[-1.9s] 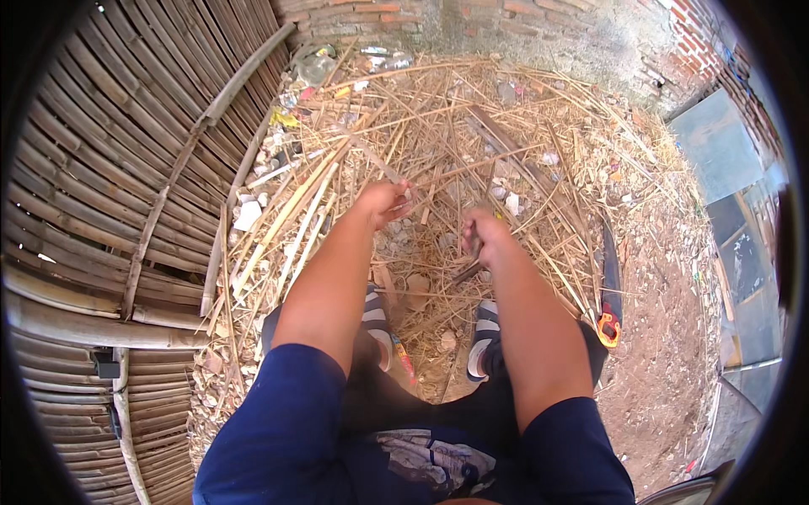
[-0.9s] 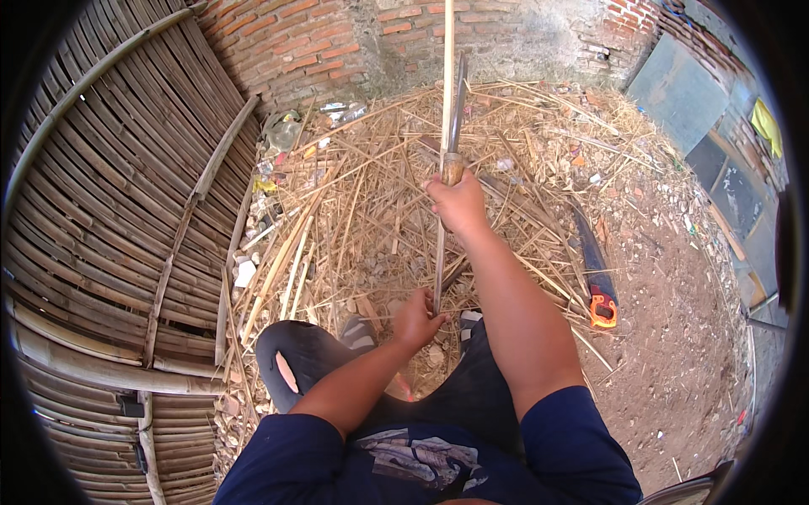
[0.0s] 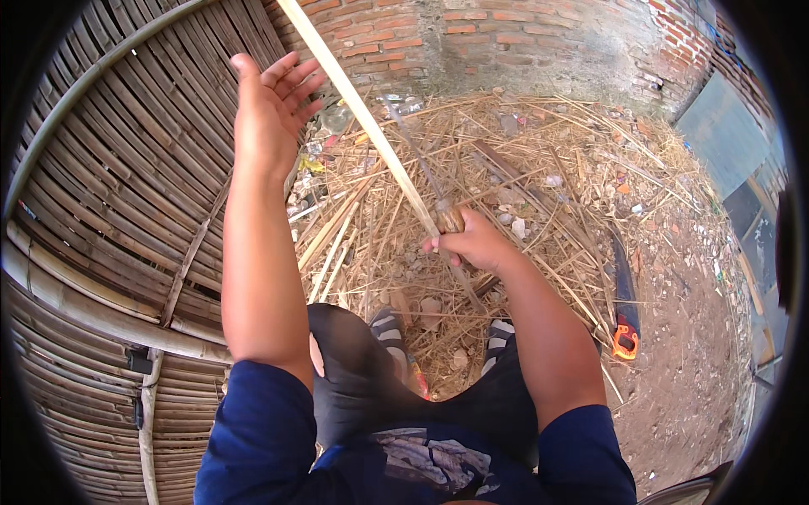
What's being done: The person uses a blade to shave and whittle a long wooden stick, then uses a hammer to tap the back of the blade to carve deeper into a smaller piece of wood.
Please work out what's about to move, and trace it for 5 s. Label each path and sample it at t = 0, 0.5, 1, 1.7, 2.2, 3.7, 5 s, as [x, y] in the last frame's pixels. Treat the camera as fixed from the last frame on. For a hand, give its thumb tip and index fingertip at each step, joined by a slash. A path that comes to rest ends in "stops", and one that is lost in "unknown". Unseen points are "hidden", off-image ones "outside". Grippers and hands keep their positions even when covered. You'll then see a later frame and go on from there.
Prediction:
long bamboo stick: [386, 149] [333, 223] [311, 204] [332, 205] [330, 207] [328, 213] [320, 218]
machete with wooden handle: [423, 170] [399, 219] [413, 191] [394, 232] [402, 245] [359, 239] [366, 245]
left hand: [240, 60]/[293, 61] [178, 153]/[223, 142] [206, 179]/[249, 173] [237, 170]/[276, 174] [226, 169]/[267, 176] [220, 169]/[257, 176] [218, 179]/[253, 193]
right hand: [437, 241]/[435, 225] [440, 272]/[436, 264] [445, 253]/[440, 248] [416, 279]/[424, 266] [405, 290]/[414, 279] [383, 291]/[389, 277] [380, 294]/[388, 284]

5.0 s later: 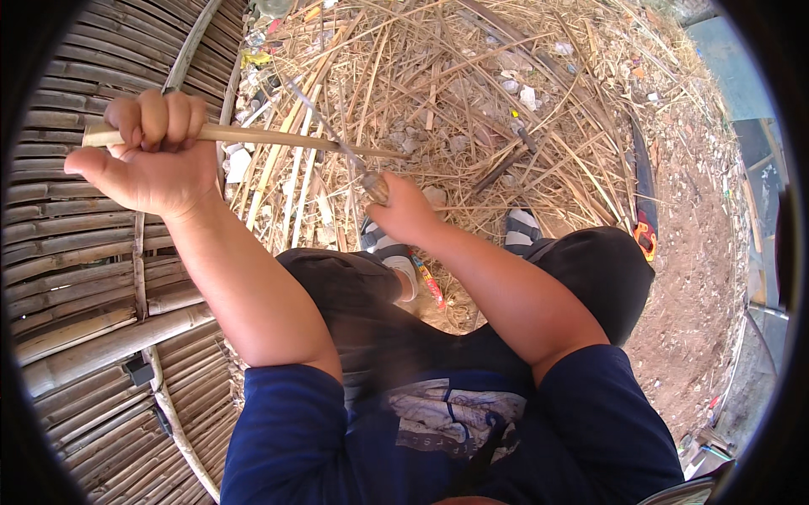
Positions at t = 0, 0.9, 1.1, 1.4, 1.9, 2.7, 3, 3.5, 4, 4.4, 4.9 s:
long bamboo stick: [253, 135] [246, 137] [245, 137] [250, 130] [250, 128] [249, 130] [232, 138] [241, 139] [235, 157] stops
machete with wooden handle: [339, 141] [307, 149] [345, 160] [313, 143] [356, 148] [297, 131] [310, 139] [346, 152] [351, 168] [245, 170] [297, 159]
left hand: [62, 174]/[136, 145] [86, 167]/[130, 131] [92, 160]/[132, 128] [91, 147]/[133, 118] [89, 146]/[130, 114] [58, 152]/[135, 135] [37, 215]/[107, 173] [63, 172]/[131, 152] [69, 206]/[123, 187] [73, 209]/[122, 189] [67, 198]/[120, 175]
right hand: [371, 206]/[378, 188] [349, 218]/[354, 199] [365, 218]/[371, 199] [350, 216]/[359, 197] [371, 209]/[378, 194] [345, 206]/[354, 189] [348, 213]/[356, 194] [366, 216]/[375, 200] [361, 218]/[369, 202] [315, 219]/[314, 198] [332, 216]/[336, 194]

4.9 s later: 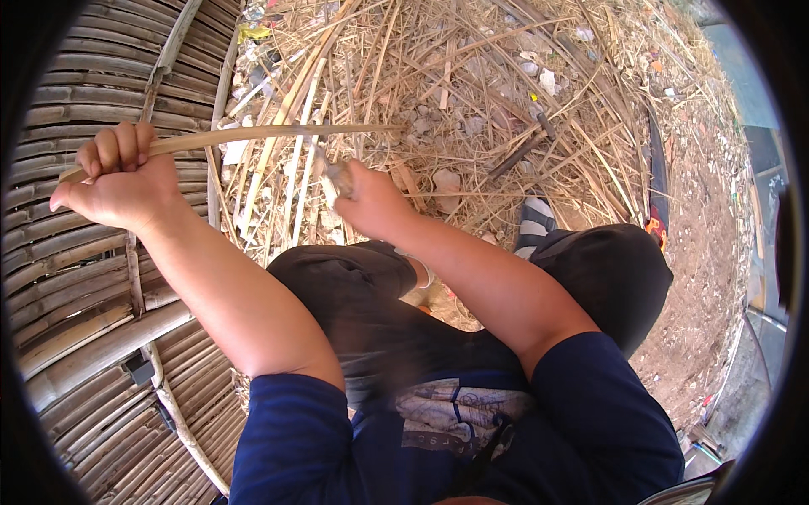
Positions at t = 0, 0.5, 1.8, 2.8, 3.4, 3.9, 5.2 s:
machete with wooden handle: [303, 139] [364, 142] [351, 137] [282, 140] [365, 142] [400, 155] [313, 154]
left hand: [42, 206]/[99, 170] [52, 210]/[101, 175] [65, 222]/[104, 186] [55, 210]/[102, 172] [49, 202]/[101, 166] [62, 220]/[103, 185] [51, 225]/[103, 192]
right hand: [342, 201]/[347, 177] [375, 190]/[383, 177] [379, 193]/[386, 179] [332, 202]/[340, 184] [372, 190]/[382, 176] [409, 197]/[420, 184] [342, 202]/[347, 178]

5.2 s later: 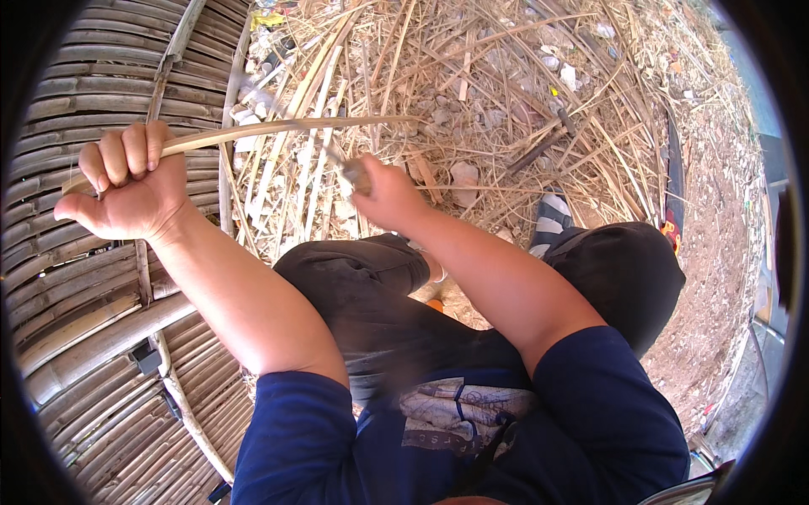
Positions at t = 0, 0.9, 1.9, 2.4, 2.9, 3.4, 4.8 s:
machete with wooden handle: [326, 145] [420, 147] [417, 146] [415, 146] [428, 148] [331, 131] [302, 124]
left hand: [53, 225]/[107, 188] [50, 217]/[108, 184] [72, 232]/[107, 175] [74, 230]/[108, 170] [80, 215]/[108, 168] [78, 198]/[106, 162] [63, 177]/[103, 145]
right hand: [356, 195]/[361, 170] [422, 194]/[433, 179] [424, 190]/[437, 178] [425, 188]/[437, 178] [432, 192]/[444, 178] [364, 191]/[370, 169] [344, 194]/[351, 172]

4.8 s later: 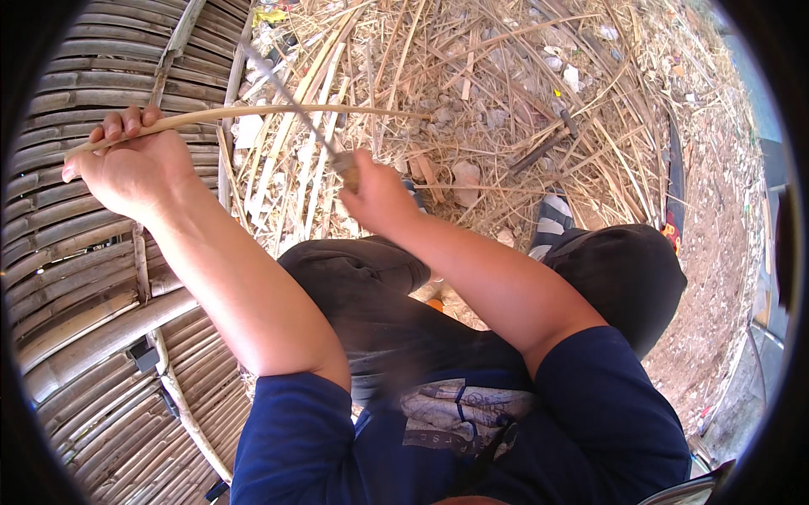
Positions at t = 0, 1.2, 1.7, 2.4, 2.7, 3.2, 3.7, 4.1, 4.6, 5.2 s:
long bamboo stick: [240, 111] [243, 114] [248, 107] [250, 116] [234, 134] [218, 161] [219, 157] [220, 151] stops
machete with wooden handle: [306, 119] [278, 109] [352, 108] [434, 144] [416, 146] [419, 149] [412, 153] [403, 147] [420, 158] [390, 148]
left hand: [61, 170]/[103, 136] [62, 166]/[106, 154] [54, 165]/[102, 146] [63, 167]/[103, 148] [53, 195]/[72, 188] [34, 239]/[44, 251] unknown
right hand: [346, 191]/[354, 169] [327, 189]/[332, 165] [365, 174]/[373, 152] [442, 193]/[455, 184] [432, 195]/[444, 185] [433, 196]/[445, 188] [424, 197]/[435, 191] [415, 195]/[425, 182] [433, 201]/[443, 191] [412, 195]/[420, 182]

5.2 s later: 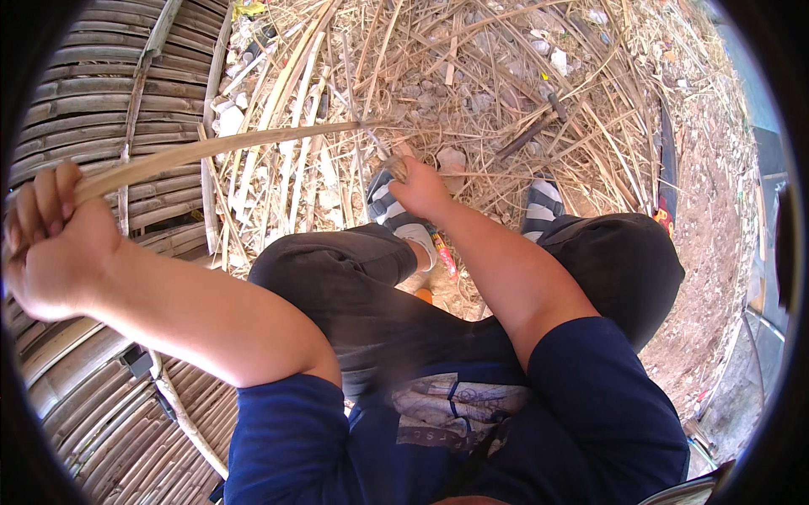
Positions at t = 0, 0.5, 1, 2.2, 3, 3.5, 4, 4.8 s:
long bamboo stick: [190, 151] [206, 112] [193, 121] [168, 123] [189, 103] [160, 130] hidden [263, 105]
machete with wooden handle: [372, 136] [345, 102] [353, 104] [381, 129] [372, 124] [402, 118] [543, 26] [594, 42]
right hand: [395, 184]/[404, 170] [367, 166]/[376, 152] [367, 162]/[373, 144] [379, 167]/[383, 142] [378, 167]/[391, 150] [409, 164]/[417, 155] [594, 122]/[583, 102] [657, 150]/[646, 116]

